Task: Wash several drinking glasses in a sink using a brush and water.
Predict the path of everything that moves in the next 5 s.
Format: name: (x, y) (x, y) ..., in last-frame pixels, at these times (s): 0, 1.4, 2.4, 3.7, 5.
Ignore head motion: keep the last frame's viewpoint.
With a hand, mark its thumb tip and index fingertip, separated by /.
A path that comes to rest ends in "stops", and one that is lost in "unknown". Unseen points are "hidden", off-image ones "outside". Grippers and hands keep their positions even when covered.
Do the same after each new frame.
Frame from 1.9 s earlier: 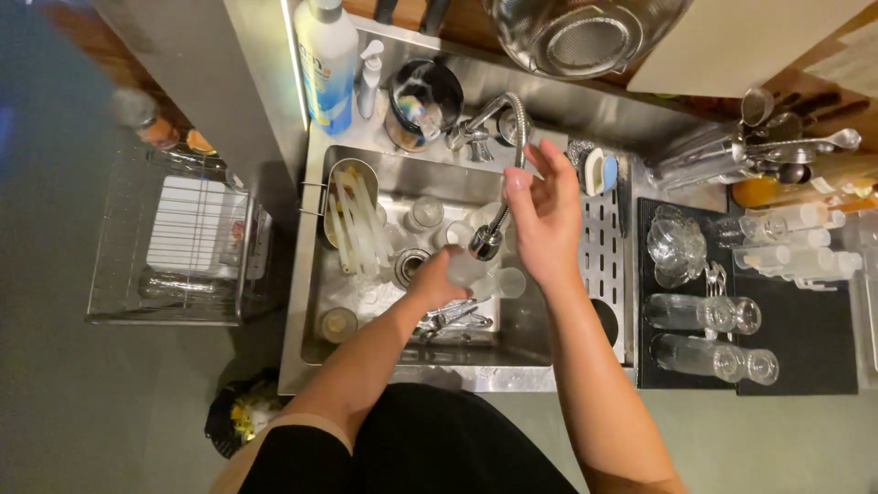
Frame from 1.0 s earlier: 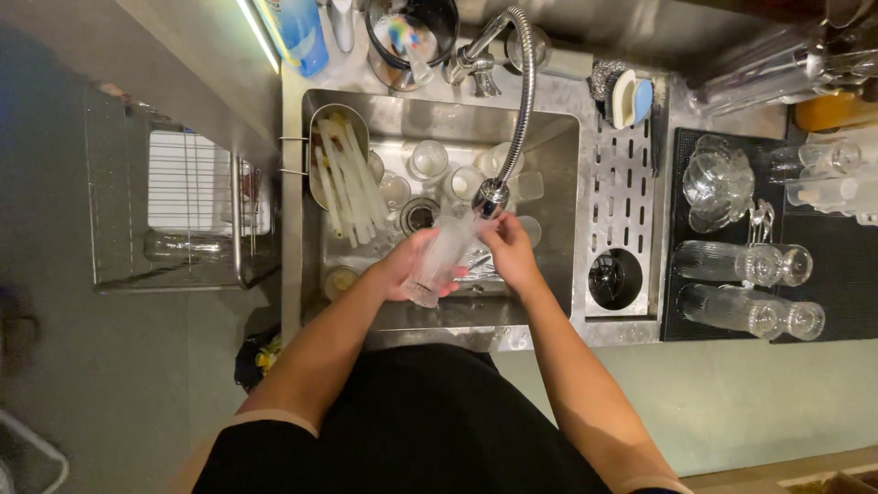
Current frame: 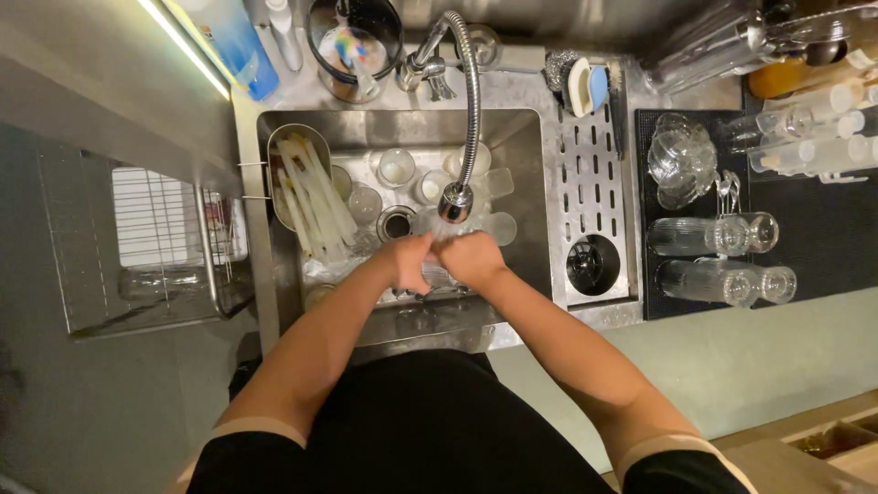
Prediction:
tall ribbed drinking glass: (436, 263) (424, 260) (438, 257) (607, 298) (621, 278)
tall clear drinking glass: (320, 296) (320, 296) (320, 296) (343, 288) (437, 256)
left hand: (425, 289)/(428, 246) (419, 271)/(422, 245) (434, 237)/(416, 215) (352, 309)/(333, 273) (416, 275)/(415, 233)
right hand: (441, 255)/(444, 248) (450, 247)/(455, 251) (466, 247)/(442, 263) (629, 331)/(689, 309) (648, 273)/(681, 272)

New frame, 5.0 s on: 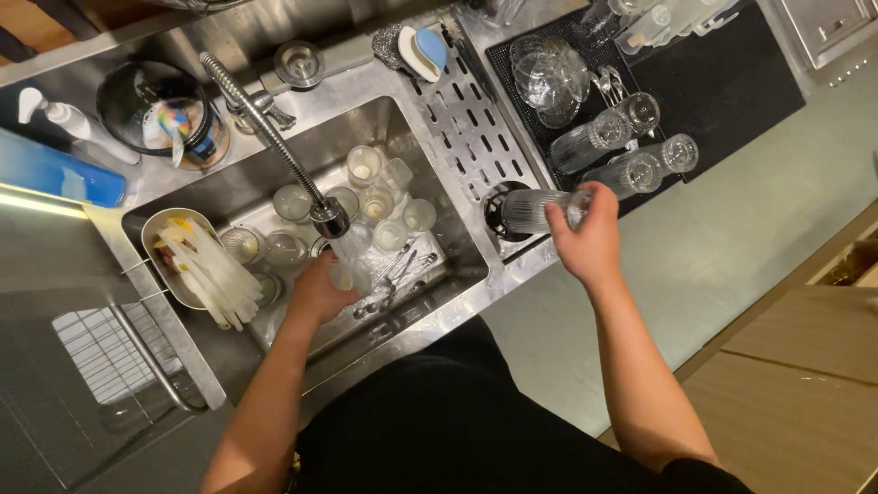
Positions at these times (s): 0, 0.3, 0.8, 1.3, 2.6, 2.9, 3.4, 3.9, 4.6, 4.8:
tall ribbed drinking glass: (543, 211) (517, 208) (538, 194) (794, 18) (696, 33) stops
tall clear drinking glass: (346, 279) (355, 271) (348, 268) hidden (348, 270) (331, 257) (338, 235) (329, 230) (301, 307) (300, 312)
rainbow sponge brush with white handle: (177, 137) (177, 137) (177, 137) (177, 137) (177, 137) (153, 109) (177, 53) (466, 190) (493, 214) (483, 218)
right hand: (555, 202)/(585, 187) (512, 211)/(536, 183) (544, 209)/(561, 167) (814, 13)/outside (358, 215)/(338, 155) (134, 151)/(117, 82) outside/(148, 22) (479, 169)/(474, 168) (507, 198)/(497, 203) (494, 202)/(484, 207)

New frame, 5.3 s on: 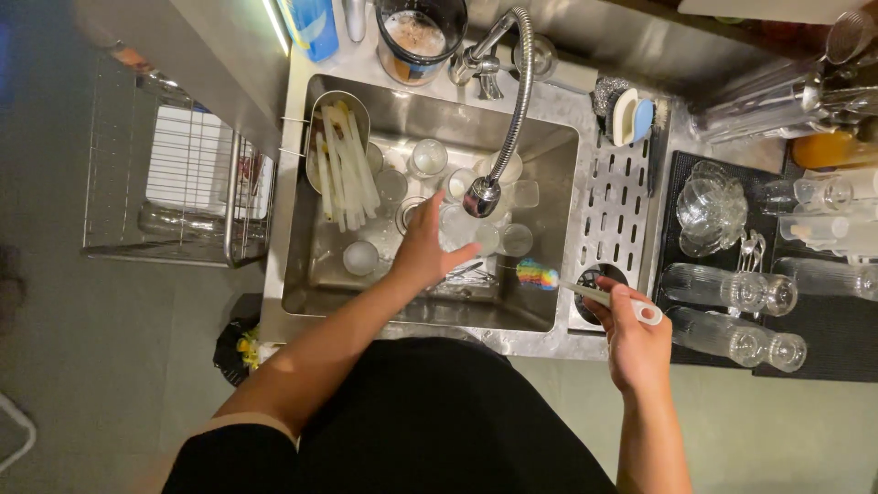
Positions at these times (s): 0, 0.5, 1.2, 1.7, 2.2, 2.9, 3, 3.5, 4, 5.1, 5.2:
clear ribbed drinking glass: (454, 222) (454, 222) (454, 222) hidden hidden (471, 224) (469, 220) (445, 214) (462, 254) (488, 270) (489, 260)
rainbow sponge brush with white handle: (587, 292) (597, 302) (602, 305) hidden hidden (651, 327) (655, 333) (652, 326) (616, 296) (554, 282) (578, 254)
flexible chrome faucet: (524, 96) (494, 88) (484, 91) (534, 95) stops
left hand: (473, 250)/(438, 189) (448, 183)/(445, 168) (444, 197)/(422, 147) unknown
right hand: (622, 288)/(605, 285) (627, 298)/(611, 295) (625, 291)/(606, 287) (792, 9)/(776, 10) (867, 184)/(847, 178) (664, 330)/(642, 324) (677, 339)/(656, 334) (679, 332)/(661, 329) (643, 291)/(624, 290) (552, 260)/(533, 277) (597, 228)/(566, 243)

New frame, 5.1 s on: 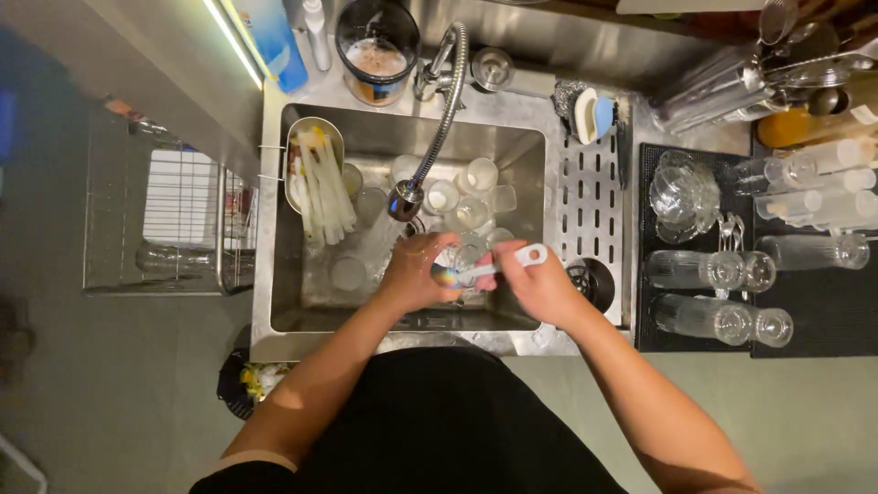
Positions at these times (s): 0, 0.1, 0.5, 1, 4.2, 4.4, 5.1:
clear ribbed drinking glass: (447, 269) (448, 259) (448, 263) (395, 249) (444, 218) (443, 223) (452, 228)
rainbow sponge brush with white handle: (488, 268) (509, 240) (480, 268) (491, 252) (370, 50) stops
left hand: (456, 291)/(457, 240) (454, 283)/(439, 231) (454, 281)/(447, 238) (418, 268)/(386, 228) (439, 232)/(433, 204) (430, 252)/(434, 208) (469, 252)/(453, 215)
right hand: (499, 251)/(485, 270) (537, 217)/(512, 234) (481, 263)/(473, 268) (506, 243)/(488, 252) (451, 213)/(438, 230) (463, 216)/(463, 209) (460, 243)/(439, 245)

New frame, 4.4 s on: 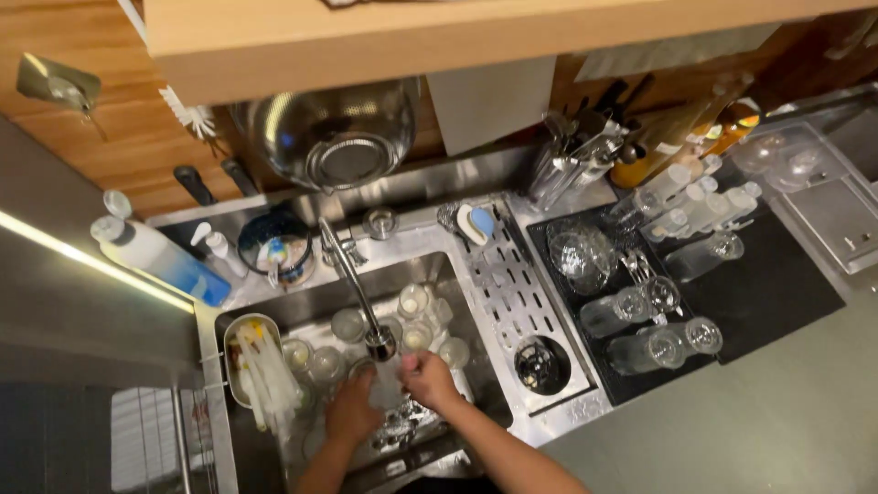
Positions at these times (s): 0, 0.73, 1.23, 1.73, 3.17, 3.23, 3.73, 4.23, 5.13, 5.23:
clear ribbed drinking glass: (383, 384) (392, 386) (417, 385) (557, 359) (768, 266) (758, 257) (758, 247) stops
clear ribbed drinking glass: hidden (425, 374) (425, 374) (425, 374) hidden hidden (433, 364) (404, 377) (345, 404) (337, 380)
rainbow sponge brush with white handle: (273, 263) (273, 263) (273, 263) (273, 263) (273, 263) (273, 263) (273, 263) (273, 263) (316, 241) (366, 281)
left hand: (381, 416)/(373, 372) (410, 407)/(387, 375) (375, 378)/(373, 371) (376, 422)/(376, 415) (424, 432)/(409, 415) (435, 415)/(415, 402) (457, 380)/(415, 352) (426, 381)/(387, 375) (339, 383)/(345, 362) (358, 392)/(336, 357)
right hand: (397, 371)/(397, 363) (411, 393)/(392, 403) (420, 381)/(434, 373) (549, 381)/(565, 345) (744, 284)/(768, 248) (737, 276)/(757, 238) (798, 332)/(843, 304) (624, 427)/(621, 402) (268, 249)/(274, 252) (325, 282)/(327, 291)

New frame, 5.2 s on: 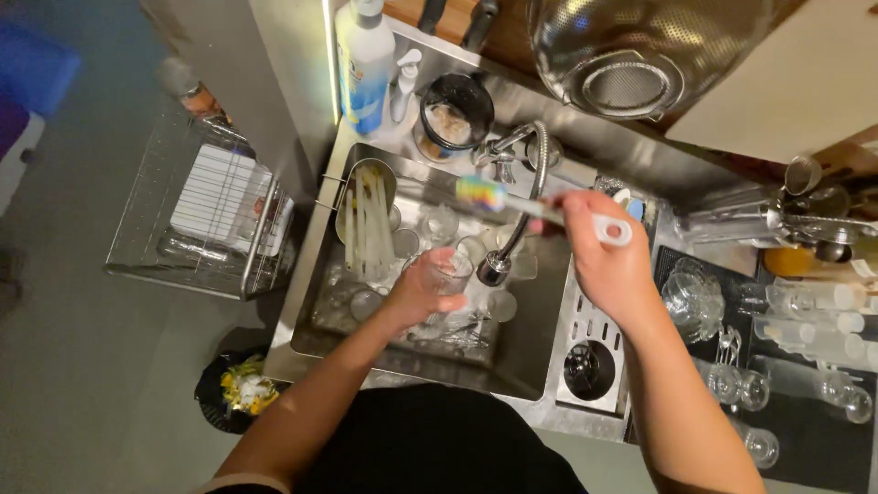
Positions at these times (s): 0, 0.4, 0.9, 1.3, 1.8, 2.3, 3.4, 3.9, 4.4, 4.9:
clear ribbed drinking glass: (447, 276) (470, 293) (457, 298) (435, 283) (477, 279) (458, 320) (463, 327) (459, 310) (470, 314) (497, 334)
rainbow sponge brush with white handle: (543, 211) (532, 280) (500, 288) (491, 256) (453, 138) stops
left hand: (461, 298)/(451, 254) (463, 319)/(467, 270) (456, 318)/(459, 269) (436, 305)/(426, 262) (484, 315)/(476, 264) (471, 300)/(473, 294) (451, 339)/(466, 297) (482, 335)/(479, 295) (490, 320)/(479, 285) (480, 298)/(480, 302)
right hand: (569, 201)/(548, 206) (568, 274)/(544, 285) (502, 293)/(488, 301) (516, 244)/(495, 263) (603, 248)/(622, 215) (521, 317)/(520, 303) (468, 319)/(482, 321) (479, 316)/(469, 317) (486, 314)/(468, 320) (519, 339)/(544, 332)

